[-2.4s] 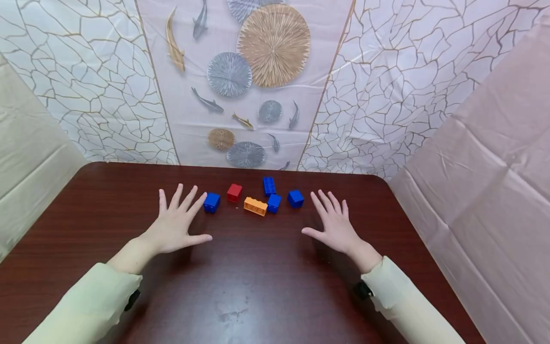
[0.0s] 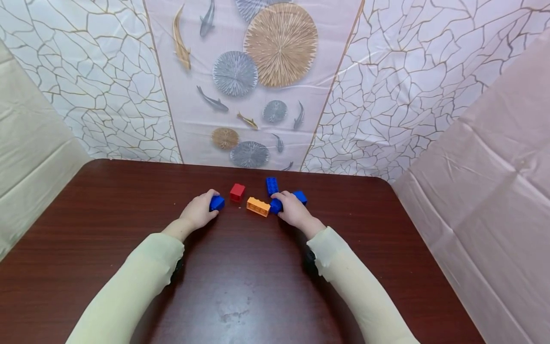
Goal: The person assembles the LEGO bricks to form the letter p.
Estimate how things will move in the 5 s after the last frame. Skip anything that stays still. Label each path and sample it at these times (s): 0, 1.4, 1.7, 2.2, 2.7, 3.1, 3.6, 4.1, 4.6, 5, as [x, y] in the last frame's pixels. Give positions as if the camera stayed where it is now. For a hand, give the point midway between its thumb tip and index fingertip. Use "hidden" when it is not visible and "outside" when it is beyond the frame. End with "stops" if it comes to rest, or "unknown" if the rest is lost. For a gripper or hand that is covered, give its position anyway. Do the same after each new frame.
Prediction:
blue square brick: [217, 203] [221, 220] [227, 224] [234, 229] [243, 235] [245, 239] [254, 243] stops
blue square brick: [276, 205] [285, 216] [286, 218] [287, 219] [287, 213] [284, 212] [274, 215] [267, 220] [265, 224] [261, 228]
left hand: [225, 202] [231, 219] [239, 224] [243, 229] [252, 236] [252, 237] [261, 242] stops
right hand: [279, 205] [287, 216] [287, 218] [289, 218] [289, 213] [287, 210] [277, 212] [271, 217] [267, 222] [264, 225]

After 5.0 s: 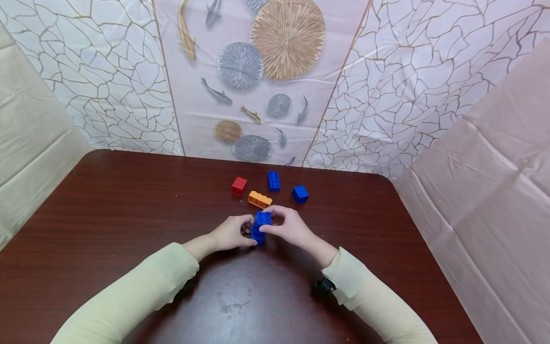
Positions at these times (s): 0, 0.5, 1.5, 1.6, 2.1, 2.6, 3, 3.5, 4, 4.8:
right hand: [266, 219] [265, 222] [264, 225] [263, 225] [263, 222] [263, 222] [263, 222] [268, 225] [269, 224] [278, 193]

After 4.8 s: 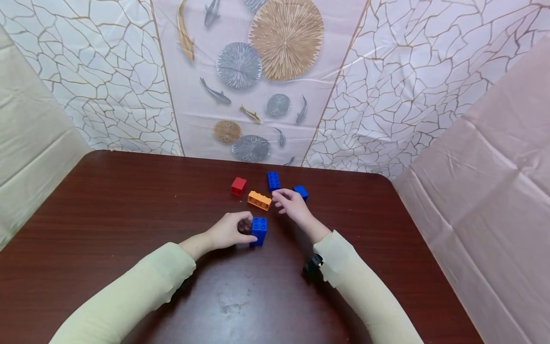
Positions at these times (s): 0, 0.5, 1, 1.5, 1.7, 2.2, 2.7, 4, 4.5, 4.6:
long orange brick: [260, 201] [259, 201] [262, 197] [269, 198] [271, 199] [280, 204] [275, 212] [265, 221] stops
right hand: [278, 193] [268, 195] [270, 200] [272, 196] [274, 197] [281, 203] [275, 211] [265, 221] stops

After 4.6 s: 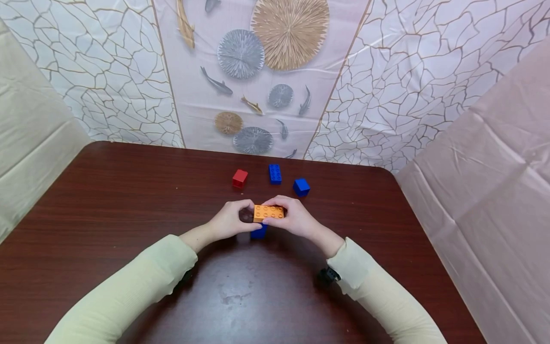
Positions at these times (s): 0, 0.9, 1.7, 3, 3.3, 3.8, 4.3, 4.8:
right hand: [267, 213] [262, 212] [264, 213] [274, 215] [279, 208] [308, 178] [306, 183] [312, 183]

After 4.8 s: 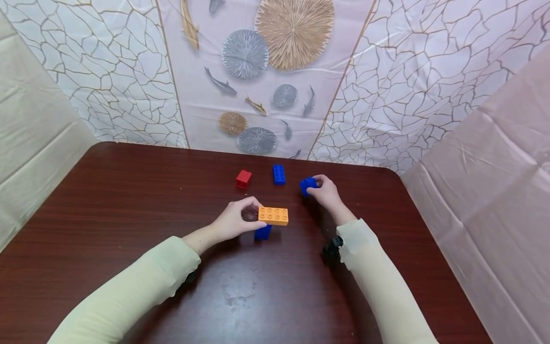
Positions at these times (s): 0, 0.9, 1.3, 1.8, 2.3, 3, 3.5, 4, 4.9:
blue square brick: [308, 186] [303, 184] [293, 186] [279, 196] [270, 204] [269, 206] stops
right hand: [316, 183] [308, 182] [298, 186] [284, 194] [275, 202] [273, 205] [272, 207] [272, 208] [268, 204]

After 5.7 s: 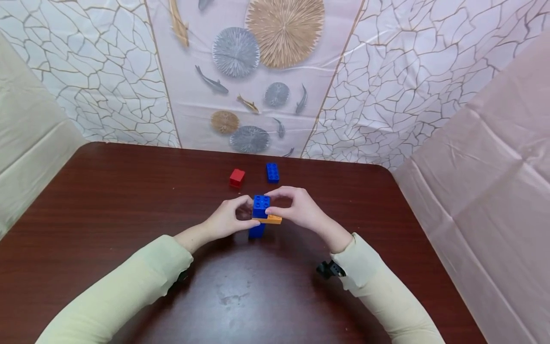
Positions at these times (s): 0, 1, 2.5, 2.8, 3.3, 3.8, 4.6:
blue square brick: [256, 234] [239, 229] [230, 227] [230, 227] [234, 226] [237, 224] [238, 224]
blue square brick: [260, 227] [241, 222] [231, 220] [231, 219] [236, 219] [239, 217] [241, 217]
long orange brick: [271, 219] [251, 211] [243, 209] [243, 208] [248, 208] [251, 206] [252, 207]
blue square brick: [261, 206] [241, 201] [231, 199] [231, 199] [236, 198] [240, 196] [241, 196]
red square brick: [236, 178] [236, 178] [239, 178] [243, 178] [259, 165] [268, 171] [264, 192]
left hand: [264, 216] [245, 209] [235, 207] [234, 207] [239, 206] [243, 205] [245, 205]
right hand: [271, 203] [267, 172] [248, 179] [250, 178] [263, 165] [273, 171] [267, 193]

